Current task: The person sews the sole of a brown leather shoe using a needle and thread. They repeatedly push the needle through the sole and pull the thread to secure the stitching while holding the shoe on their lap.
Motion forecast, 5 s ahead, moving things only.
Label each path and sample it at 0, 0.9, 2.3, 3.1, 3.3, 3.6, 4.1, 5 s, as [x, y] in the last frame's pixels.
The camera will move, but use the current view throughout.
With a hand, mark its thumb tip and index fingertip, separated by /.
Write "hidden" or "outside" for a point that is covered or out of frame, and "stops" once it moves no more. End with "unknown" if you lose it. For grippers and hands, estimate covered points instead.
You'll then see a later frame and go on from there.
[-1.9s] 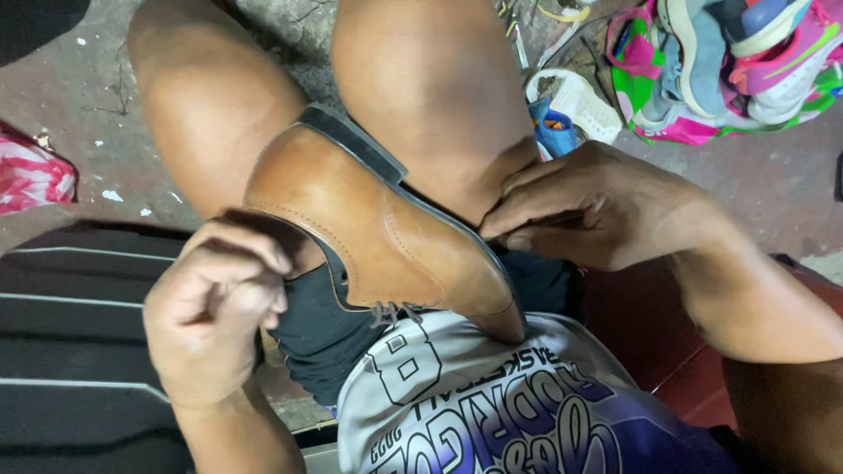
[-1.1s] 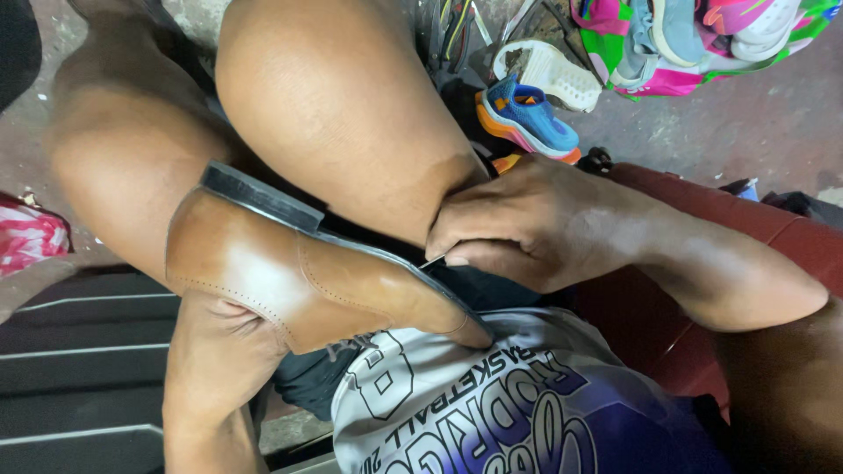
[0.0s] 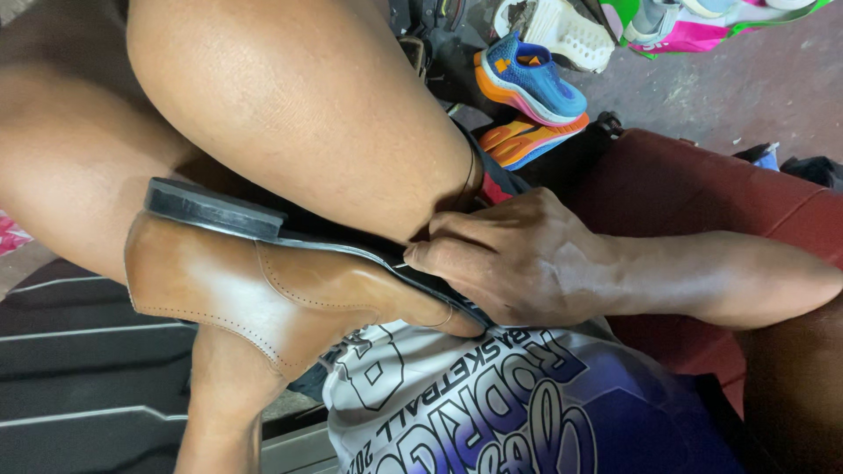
brown leather shoe: [287, 279] [295, 277] [290, 258] [289, 251] [288, 255] [293, 253] [295, 273] [295, 273]
stitching needle with handle: [404, 265] [412, 265] [471, 256] [600, 35] [542, 128] [455, 264] [455, 263] [450, 254]
black sewing thread: [470, 171] [473, 164] [473, 266] [442, 191] [440, 179] [461, 177] [452, 200] [456, 190]
left hand: [332, 315]/[297, 272] [326, 297]/[305, 270] [372, 278]/[360, 233] [457, 309]/[403, 167] [464, 301]/[394, 152] [458, 300]/[399, 156] [254, 318]/[243, 319] [216, 322]/[199, 328]
right hand: [454, 283]/[412, 252] [445, 276]/[428, 243] [449, 300]/[419, 236] [661, 23]/[647, 24] outside/[724, 17] [482, 256]/[441, 208] [436, 319]/[403, 239] [426, 329]/[399, 252]

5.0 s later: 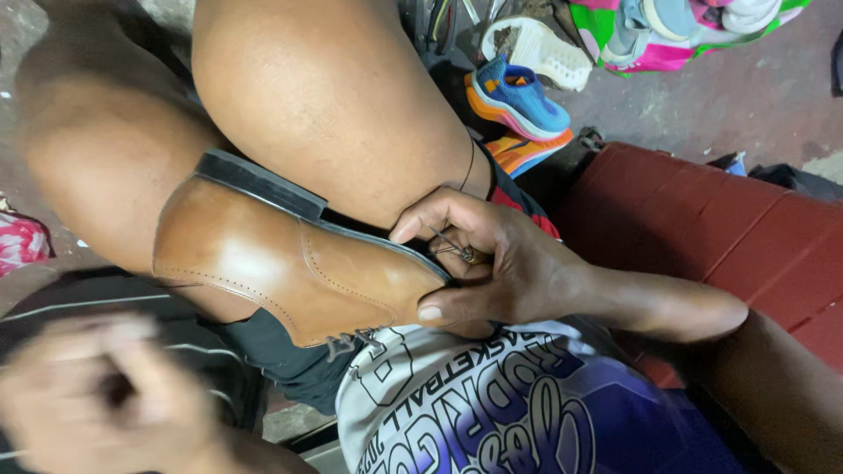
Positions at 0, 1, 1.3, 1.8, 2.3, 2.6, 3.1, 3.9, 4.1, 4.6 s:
brown leather shoe: [306, 263] [316, 266] [308, 275] [314, 268] [314, 283] [317, 263] [279, 309] [277, 321] [284, 305] [290, 276]
stitching needle with handle: [454, 246] [442, 260] [518, 205] [488, 178] [443, 209] [437, 206] [474, 251] [372, 379] [376, 363] [395, 299]
black sewing thread: [466, 174] [488, 165] [490, 137] [470, 131] [467, 151] [468, 157] [478, 198] stops
left hand: [226, 312]/[210, 318] [334, 295]/[311, 271] [336, 298]/[304, 271] [344, 324]/[317, 271] [309, 328]/[296, 291] [304, 302]/[311, 280] [288, 383]/[271, 348] [303, 393]/[275, 342] [313, 384]/[300, 347] [379, 327]/[343, 291]
right hand: [432, 318]/[404, 244] [444, 311]/[411, 234] [496, 242]/[509, 234] [473, 217]/[481, 245] [410, 244]/[441, 250] [442, 223]/[426, 255] [495, 259]/[474, 237] [438, 378]/[389, 364] [457, 365]/[397, 351] [462, 298]/[405, 289]

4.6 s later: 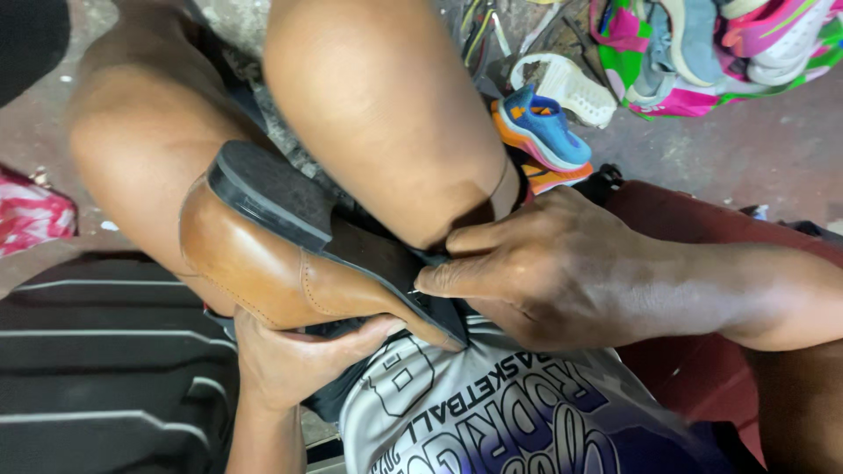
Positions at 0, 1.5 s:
stitching needle with handle: [415, 290] [431, 267]
black sewing thread: [502, 178] [198, 280]
left hand: [392, 320]/[361, 281] [133, 283]/[155, 290]
right hand: [481, 294]/[426, 279] [465, 261]/[440, 261]

